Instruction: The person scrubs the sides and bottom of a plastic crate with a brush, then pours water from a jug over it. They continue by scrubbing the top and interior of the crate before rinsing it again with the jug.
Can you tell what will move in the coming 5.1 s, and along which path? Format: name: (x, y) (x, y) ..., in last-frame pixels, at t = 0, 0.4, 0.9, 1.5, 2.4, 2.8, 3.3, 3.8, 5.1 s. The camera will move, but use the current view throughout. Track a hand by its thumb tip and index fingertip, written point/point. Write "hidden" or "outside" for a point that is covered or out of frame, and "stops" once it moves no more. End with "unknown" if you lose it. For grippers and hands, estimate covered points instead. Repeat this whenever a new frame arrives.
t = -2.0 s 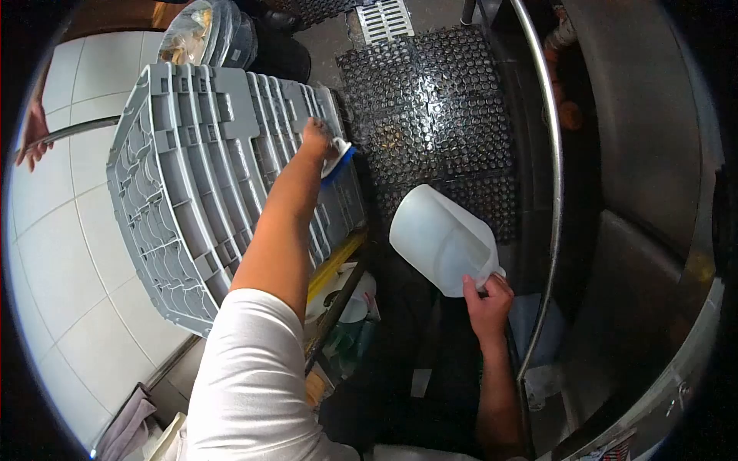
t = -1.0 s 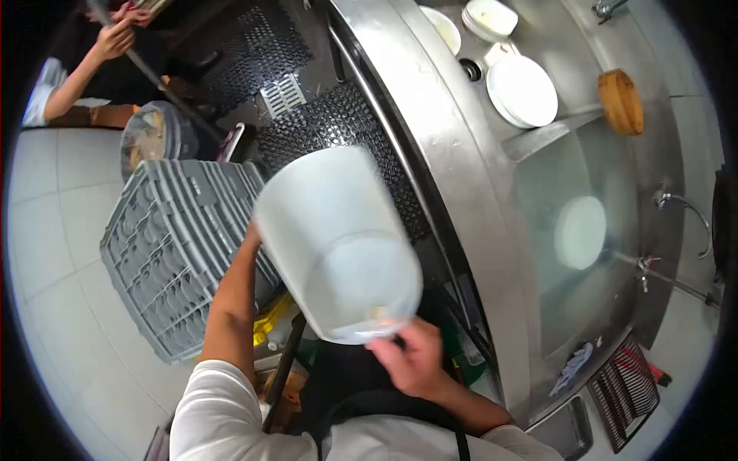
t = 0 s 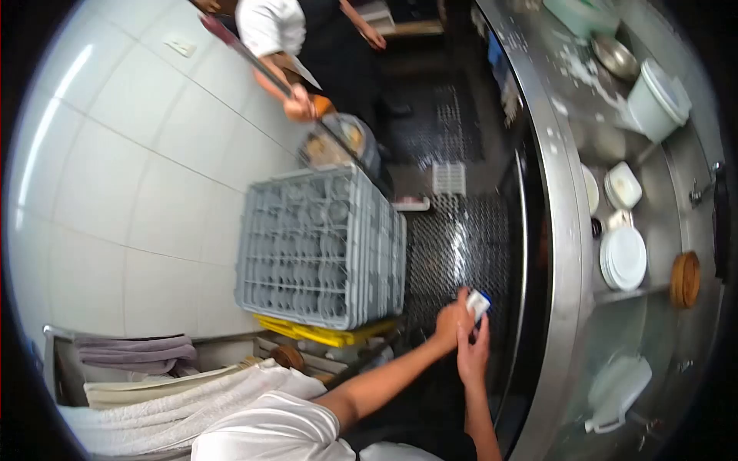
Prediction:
white scrub brush with blue bristles: (476, 305) (452, 273) (366, 292) (367, 241) (368, 309) (376, 238) (371, 269) (380, 303) (514, 344)
left hand: (471, 308)/(463, 287) (446, 301)/(450, 267) (355, 237)/(350, 231) (350, 237)/(350, 235) (354, 236)/(351, 232) (354, 237)/(351, 247) (353, 236)/(352, 245) (361, 249)/(346, 236) (353, 306)/(343, 294)
right hand: (461, 331)/(485, 315) (454, 268)/(453, 263) (360, 292)/(372, 287) (365, 240)/(372, 239) (362, 310)/(371, 304) (371, 239)/(379, 240) (366, 270)/(375, 267) (373, 300)/(389, 290) (509, 358)/(530, 337)

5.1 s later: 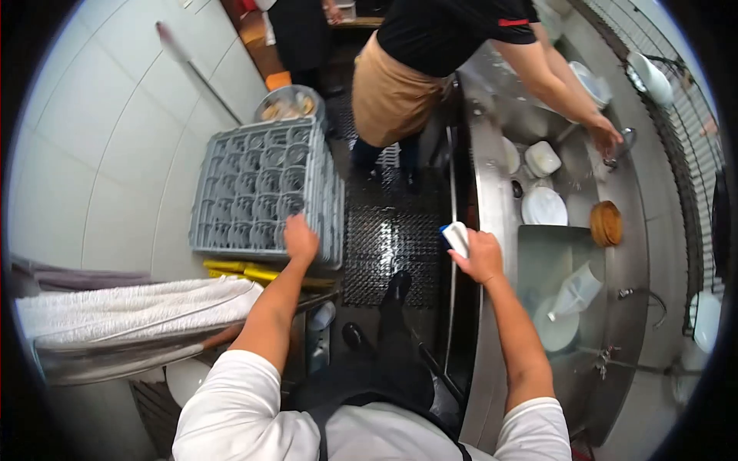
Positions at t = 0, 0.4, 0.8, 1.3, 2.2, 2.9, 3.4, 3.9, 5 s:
white scrub brush with blue bristles: (455, 240) (438, 233) (327, 251) (317, 212) hidden hidden (349, 282) (340, 293) (335, 274)
left hand: (309, 231)/(301, 219) (310, 213)/(302, 216) (308, 209)/(302, 214) (304, 169)/(303, 174) unknown
right hand: (454, 252)/(468, 233) (428, 243)/(445, 224) (327, 246)/(332, 242) (313, 210)/(322, 207) unknown

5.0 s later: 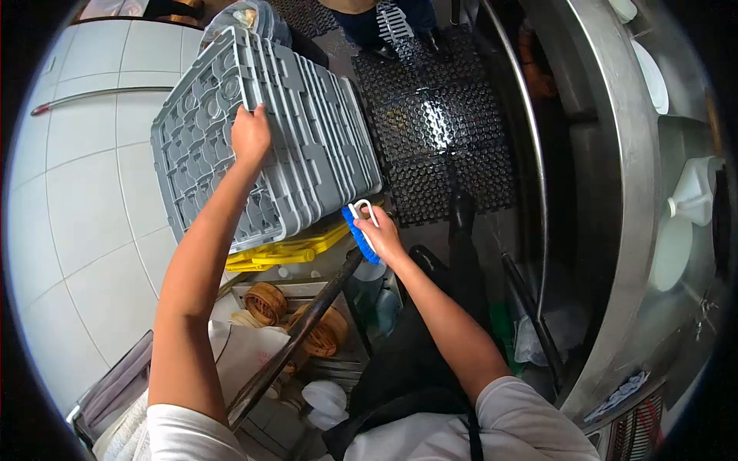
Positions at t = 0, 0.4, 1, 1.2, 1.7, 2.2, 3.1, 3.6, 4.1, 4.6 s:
white scrub brush with blue bristles: (361, 230) (349, 228) (310, 218) (311, 204) (270, 73) (263, 46) (259, 51) (294, 161) (273, 68) (281, 61)
left hand: (260, 104)/(249, 111) (260, 104)/(250, 112) (259, 104)/(250, 112) (255, 100)/(247, 110) (249, 99)/(253, 114) (250, 100)/(254, 114) (242, 67)/(229, 64) (244, 64)/(237, 74) (248, 74)/(235, 81) (252, 74)/(236, 79)
right hand: (356, 222)/(364, 213) (342, 216)/(350, 207) (304, 209)/(313, 192) (304, 196)/(319, 180) (261, 65)/(277, 59) (254, 38)/(270, 35) (249, 39)/(263, 33) (285, 159)/(298, 148) (264, 73)/(281, 62) (275, 59)/(285, 60)

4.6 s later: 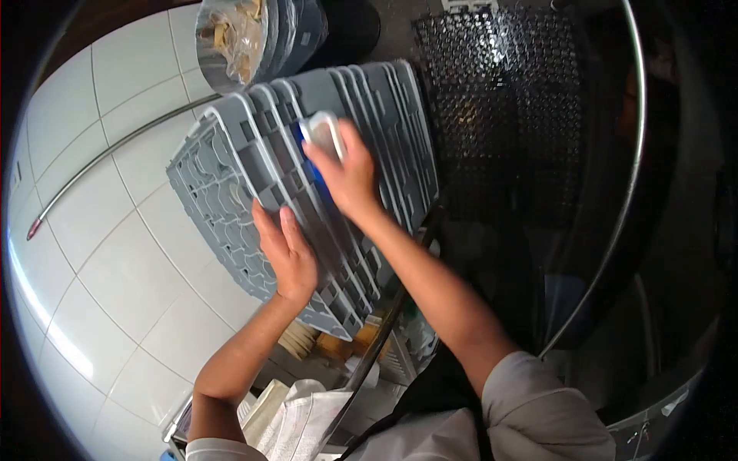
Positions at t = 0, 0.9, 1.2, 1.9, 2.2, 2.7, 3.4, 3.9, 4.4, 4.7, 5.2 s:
white scrub brush with blue bristles: (319, 144) (331, 124) (328, 123) (327, 102) (347, 58) (365, 147) (363, 127) (409, 249) (358, 78) (428, 278) (406, 234)
left hand: (283, 210)/(258, 194) (284, 212)/(259, 199) (284, 208)/(256, 195) (284, 208)/(257, 193) (285, 209)/(260, 192) (283, 214)/(257, 198) (284, 216)/(250, 206) (283, 222)/(245, 209) (278, 220)/(239, 212) (280, 217)/(248, 203) (287, 208)/(252, 192)
right hand: (309, 146)/(325, 135) (330, 124)/(342, 119) (325, 113)/(338, 111) (303, 107)/(335, 113) (327, 52)/(354, 53) (359, 142)/(371, 145) (371, 125)/(372, 124) (414, 243)/(415, 243) (365, 80)/(368, 87) (429, 268)/(432, 269) (407, 223)/(414, 235)

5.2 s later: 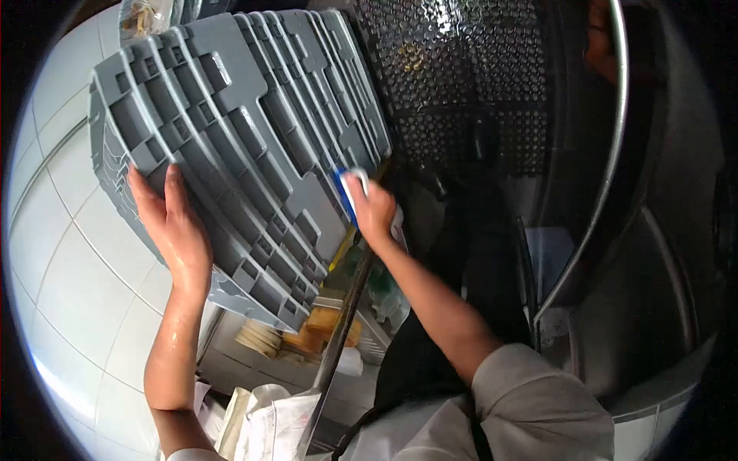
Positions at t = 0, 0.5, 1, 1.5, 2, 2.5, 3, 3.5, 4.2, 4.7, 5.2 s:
white scrub brush with blue bristles: (351, 192) (362, 219) (348, 189) (370, 203) (339, 76) (350, 103) (338, 70) (339, 71) (427, 90) hidden hidden
left hand: (169, 166)/(140, 160) (168, 168)/(142, 154) (168, 169)/(132, 160) (191, 173)/(131, 165) (189, 190)/(133, 173) (185, 198)/(133, 187) (183, 206)/(134, 192) (198, 207)/(141, 201) (185, 186)/(134, 158) (178, 185)/(128, 154) (123, 289)/(60, 255)
right hand: (348, 178)/(361, 194) (357, 209)/(369, 221) (351, 168)/(353, 180) (369, 182)/(371, 197) (334, 56)/(342, 72) (346, 96)/(363, 110) (336, 54)/(346, 72) (333, 49)/(339, 69) (420, 34)/(439, 77) unknown

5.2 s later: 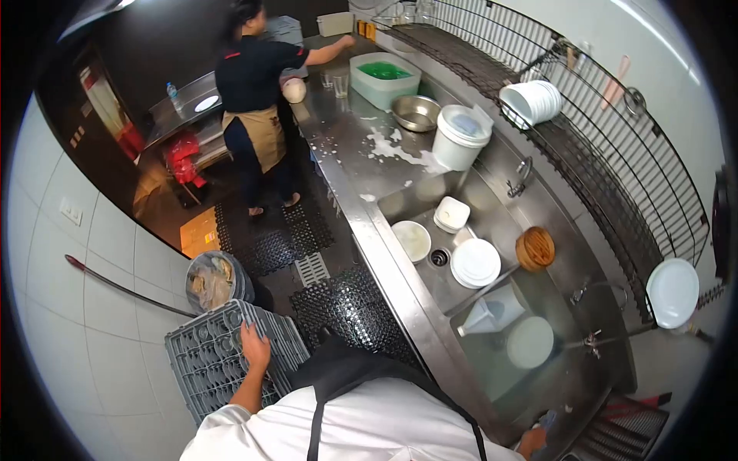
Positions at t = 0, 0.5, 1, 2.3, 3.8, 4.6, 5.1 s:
left hand: (263, 339)/(252, 324) (255, 281)/(249, 267) (229, 264)/(224, 257) (243, 320)/(233, 313) (263, 363)/(251, 355) (238, 313)/(231, 310) (258, 339)/(252, 338)
right hand: (535, 426)/(536, 428) (519, 398)/(522, 403) (449, 250)/(465, 256) (211, 116)/(198, 139) (535, 444)/(545, 451) (551, 420)/(558, 425) (539, 443)/(547, 440)

